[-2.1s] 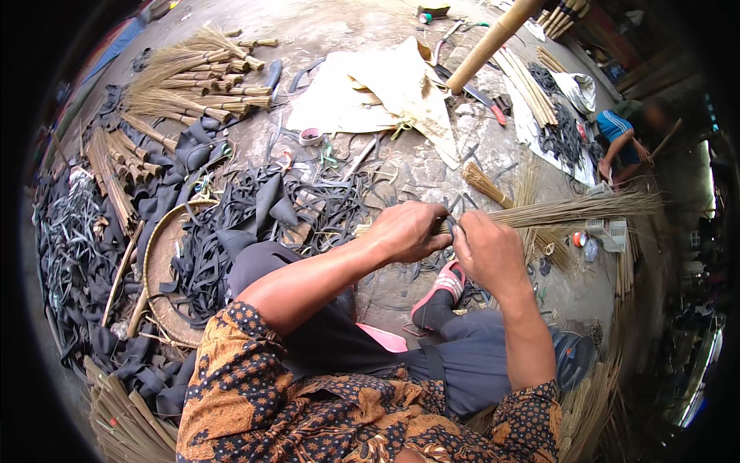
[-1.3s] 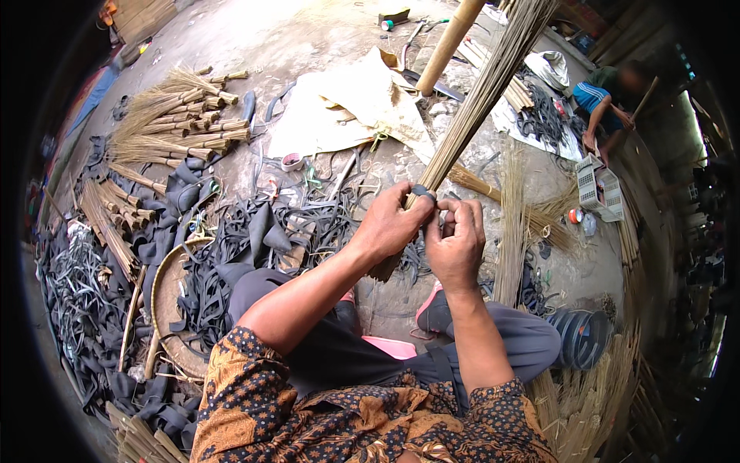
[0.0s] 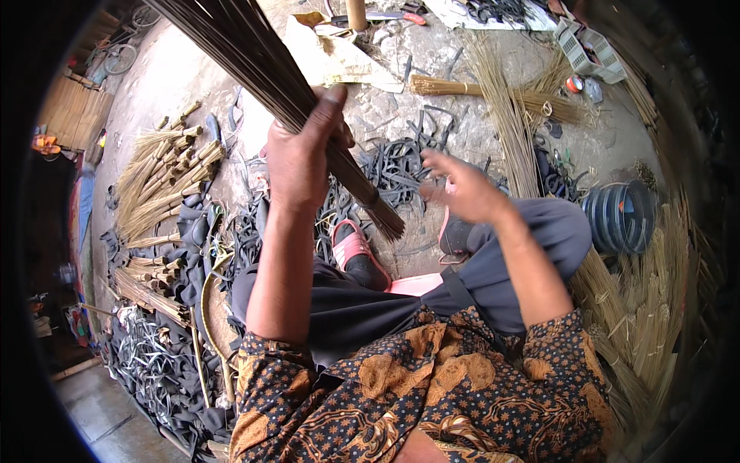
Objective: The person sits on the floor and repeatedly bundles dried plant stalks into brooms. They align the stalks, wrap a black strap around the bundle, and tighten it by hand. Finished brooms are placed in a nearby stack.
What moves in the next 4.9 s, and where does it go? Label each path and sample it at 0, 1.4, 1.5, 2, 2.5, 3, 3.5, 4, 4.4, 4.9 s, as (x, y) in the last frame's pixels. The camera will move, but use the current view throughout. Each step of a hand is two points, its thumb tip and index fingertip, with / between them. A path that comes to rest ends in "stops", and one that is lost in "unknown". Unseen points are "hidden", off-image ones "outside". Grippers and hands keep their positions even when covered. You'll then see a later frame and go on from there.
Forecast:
loose bunch of dried stalks: (511, 130) (511, 130) (507, 122) (565, 90) (228, 109) (319, 93) (432, 90) (439, 76) (429, 70) (420, 64)
left hand: (345, 102)/(342, 114) (185, 192)/(193, 194) (194, 183)/(201, 186) (288, 123)/(292, 121) (334, 76)/(361, 120) (406, 188)/(398, 207) (429, 205)/(414, 183) (425, 203)/(413, 209) (411, 199)/(403, 195) (439, 192)/(422, 155)
right hand: (420, 195)/(426, 154) (491, 194)/(527, 187) (498, 197)/(519, 191) (557, 163)/(562, 164) (379, 172)/(388, 144) (381, 219)/(375, 207) (401, 124)/(394, 116) (401, 119)/(387, 124) (384, 129)/(384, 144) (403, 98)/(401, 99)

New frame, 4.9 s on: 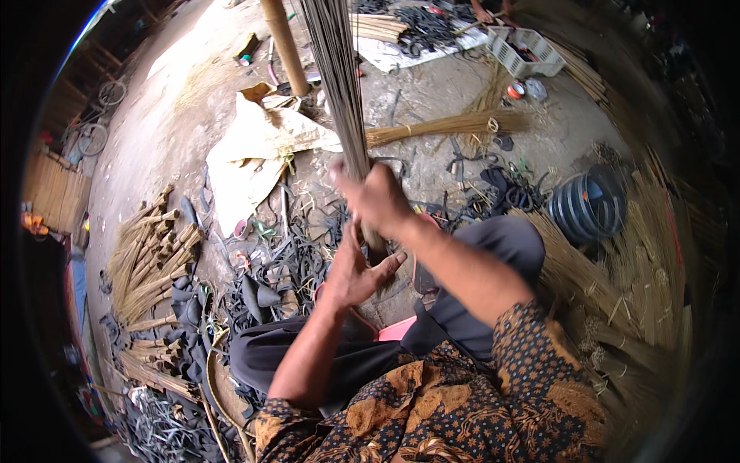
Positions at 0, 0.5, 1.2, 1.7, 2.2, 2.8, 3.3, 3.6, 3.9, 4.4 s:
loose bunch of dried stalks: (350, 127) (440, 107) (457, 170) stops
bundle of greenish dried stalks: hidden hidden hidden hidden outside outside (605, 461) (590, 442) (591, 444) (609, 443)
pale green tie: hidden hidden hidden hidden outside outside outside (574, 434) (570, 438) hidden
left hand: (388, 246)/(366, 215) (261, 237)/(256, 230) (294, 204)/(285, 198) (329, 188)/(323, 192) (365, 169)/(356, 174) (325, 183)/(314, 189) (326, 186)/(314, 192) (327, 186)/(315, 190) (330, 187)/(320, 189) (346, 188)/(339, 185)
right hand: (333, 171)/(334, 170) (467, 173)/(474, 174) (475, 221)/(499, 209) (591, 317)/(595, 315) outside outside outside (563, 460)/(555, 453) (576, 423)/(568, 435) (612, 432)/(606, 428)

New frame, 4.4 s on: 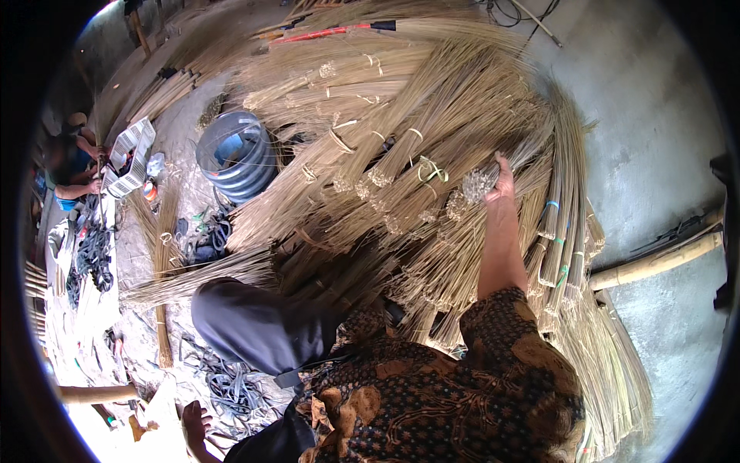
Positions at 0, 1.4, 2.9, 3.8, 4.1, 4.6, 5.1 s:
bundle of greenish dried stalks: (515, 153) (92, 377) outside (207, 394) stops
pale green tie: hidden (220, 386) (143, 352) hidden hidden hidden hidden
left hand: (194, 402)/(195, 402) (115, 369)/(109, 349) outside (249, 386)/(250, 380) stops
right hand: (499, 149)/(492, 156) (216, 396)/(201, 377) (169, 362)/(157, 343) (243, 387)/(251, 386) (245, 384)/(248, 379) (246, 385)/(252, 378) (243, 385)/(250, 384)

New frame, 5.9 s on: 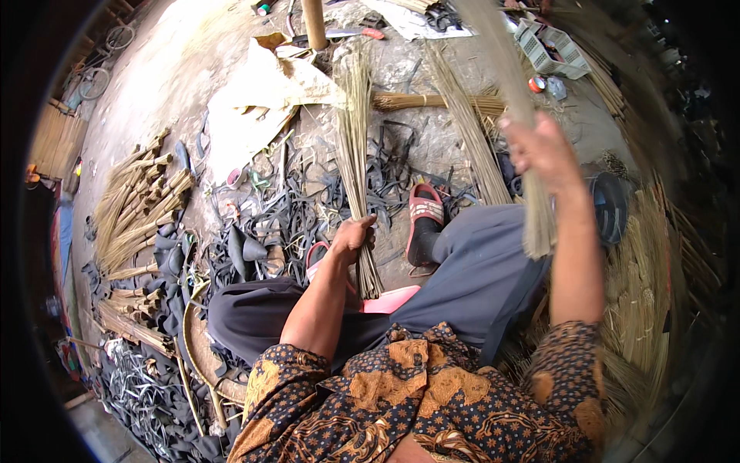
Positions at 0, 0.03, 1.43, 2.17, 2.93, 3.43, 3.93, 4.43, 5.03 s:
bundle of greenish dried stalks: (354, 168) (354, 166) (446, 110) (389, 140) (436, 111) (407, 91) (311, 103) (317, 98) (346, 89)
small bunch of dried stalks: (520, 116) (539, 109) (452, 142) stops
black rubber strap: hidden hidden hidden hidden hidden hidden (365, 223) (367, 216) (328, 199)
left hand: (376, 215)/(372, 226) (376, 214)/(372, 225) (421, 198)/(414, 175) (392, 225)/(389, 217) (415, 227)/(402, 222) (359, 186)/(344, 173) (298, 166)/(282, 162) (296, 161)/(280, 157) (303, 168)/(287, 170)
right hand: (500, 122)/(506, 120) (519, 117)/(523, 116) (390, 127)/(382, 116) (359, 188)/(355, 186) (393, 135)/(375, 140) (396, 98)/(353, 102) (383, 227)/(383, 223) (378, 222)/(379, 218) (325, 195)/(331, 204)

